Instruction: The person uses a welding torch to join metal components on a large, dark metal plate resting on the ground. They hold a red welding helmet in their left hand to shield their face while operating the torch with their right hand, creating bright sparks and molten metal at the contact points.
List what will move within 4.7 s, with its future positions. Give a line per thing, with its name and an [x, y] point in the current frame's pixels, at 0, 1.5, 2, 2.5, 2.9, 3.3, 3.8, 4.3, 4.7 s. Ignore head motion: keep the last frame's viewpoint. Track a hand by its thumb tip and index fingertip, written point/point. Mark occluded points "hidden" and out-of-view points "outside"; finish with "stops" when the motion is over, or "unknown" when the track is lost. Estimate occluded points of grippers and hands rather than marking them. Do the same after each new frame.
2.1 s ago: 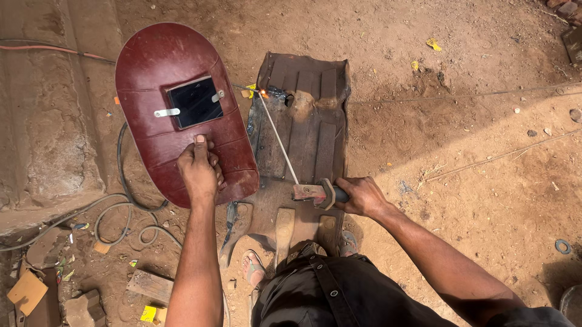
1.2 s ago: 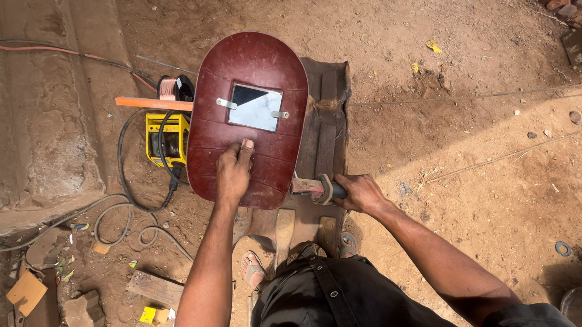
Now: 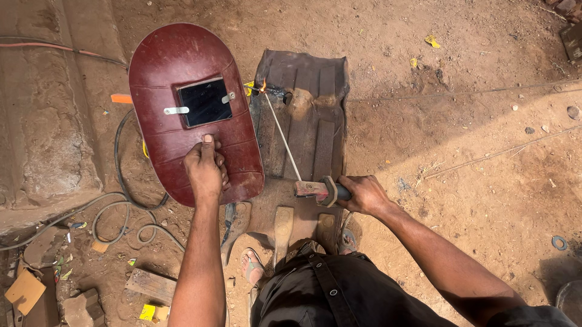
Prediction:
red welding shield: [195, 114] [202, 110] [216, 112] [250, 119] [242, 118] [192, 114] [198, 115] [231, 118] [250, 121]
left hand: [206, 135]/[221, 150] [212, 133]/[225, 148] [224, 136]/[236, 150] [251, 141]/[255, 154] [245, 141]/[250, 157] [204, 136]/[218, 150] [208, 138]/[221, 152] [235, 141]/[241, 156] [249, 143]/[252, 157]

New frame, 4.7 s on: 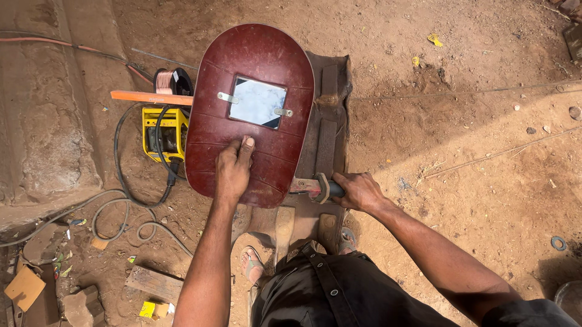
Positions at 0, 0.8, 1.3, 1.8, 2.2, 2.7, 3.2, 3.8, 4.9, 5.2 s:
red welding shield: [250, 116] [184, 107] [206, 108] [236, 112] [212, 107] [191, 112] [206, 107] [225, 108] [218, 110] [214, 110]
welding torch (electrode holder with rod): [316, 187] [314, 188] [313, 185] [312, 187] [316, 191] [326, 197] [330, 192] [323, 188] [326, 193] [327, 191]
left hand: [250, 139]/[252, 153] [198, 132]/[212, 147] [216, 135]/[229, 149] [240, 136]/[246, 152] [221, 134]/[233, 148] [203, 134]/[217, 148] [216, 130]/[229, 145] [231, 131]/[241, 147] [225, 132]/[236, 147] [222, 132]/[235, 148]
right hand: [337, 198]/[336, 180] [334, 198]/[334, 180] [335, 196]/[334, 179] [332, 198]/[333, 181] [333, 202]/[334, 182] [340, 206]/[344, 189] stops

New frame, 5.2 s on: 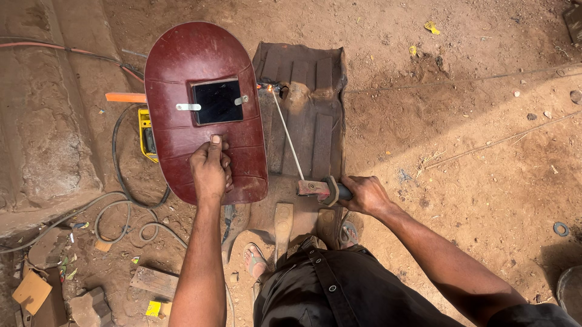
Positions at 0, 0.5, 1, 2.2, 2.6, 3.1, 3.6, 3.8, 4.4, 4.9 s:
red welding shield: [206, 114] [225, 115] [246, 118] [214, 113] [241, 116] [242, 116] [198, 114] [202, 115] [211, 115] [246, 117]
left hand: [214, 135]/[228, 151] [231, 136]/[240, 151] [249, 137]/[250, 156] [221, 136]/[234, 151] [244, 138]/[247, 154] [244, 139]/[249, 155] [208, 135]/[221, 150] [211, 135]/[224, 150] [219, 135]/[231, 150] [248, 139]/[252, 154]

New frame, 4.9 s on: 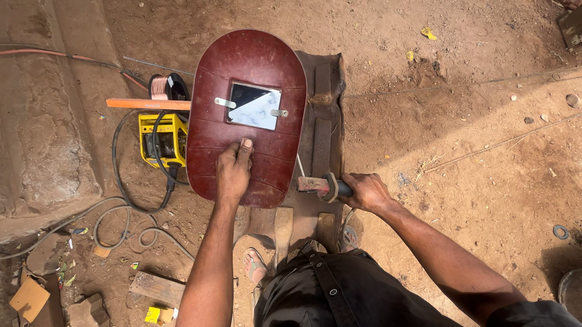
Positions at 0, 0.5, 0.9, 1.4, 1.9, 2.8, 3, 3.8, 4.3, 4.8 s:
red welding shield: [246, 118] [237, 115] [207, 113] [219, 113] [215, 111] [245, 117] [227, 113] [212, 112] [243, 118] [224, 113]
left hand: [248, 140]/[252, 155] [241, 136]/[249, 151] [215, 135]/[228, 149] [226, 136]/[237, 150] [222, 134]/[235, 148] [248, 139]/[252, 153] [234, 137]/[243, 150] [221, 135]/[234, 149] [246, 140]/[253, 155] [232, 137]/[242, 150]

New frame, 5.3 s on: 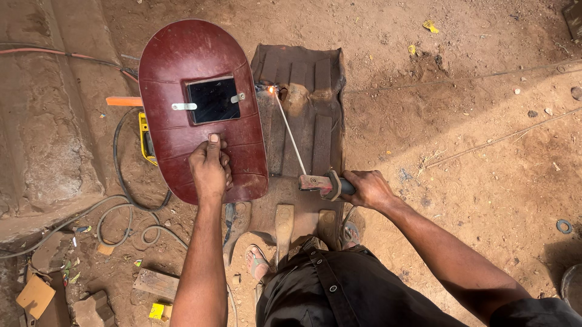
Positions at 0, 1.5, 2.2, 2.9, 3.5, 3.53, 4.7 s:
red welding shield: [204, 112] [232, 116] [234, 115] [206, 115] [246, 118] [247, 118] [206, 117]
left hand: [213, 133]/[226, 148] [235, 139]/[244, 152] [238, 137]/[247, 152] [215, 137]/[229, 151] [247, 140]/[253, 156] [248, 140]/[253, 156] [214, 137]/[226, 152]

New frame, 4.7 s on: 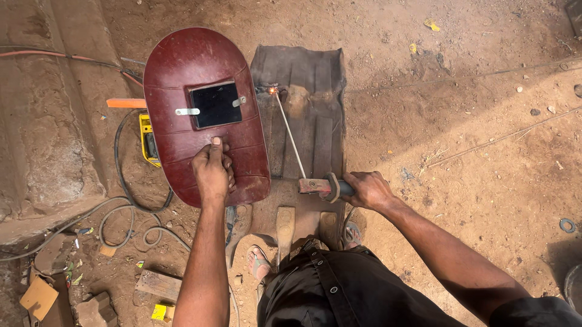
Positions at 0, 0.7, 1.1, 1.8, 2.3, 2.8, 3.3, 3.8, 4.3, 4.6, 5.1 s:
red welding shield: [207, 117] [252, 119] [249, 119] [208, 116] [211, 115] [211, 115] [221, 114] [254, 119] [208, 115] [204, 116] [212, 115]
left hand: [215, 137]/[228, 152] [253, 140]/[258, 155] [251, 141]/[257, 155] [216, 137]/[229, 151] [219, 137]/[233, 152] [220, 137]/[232, 152] [228, 138]/[240, 152] [255, 141]/[259, 155] [217, 136]/[230, 152] [214, 137]/[227, 152] [220, 137]/[233, 152]

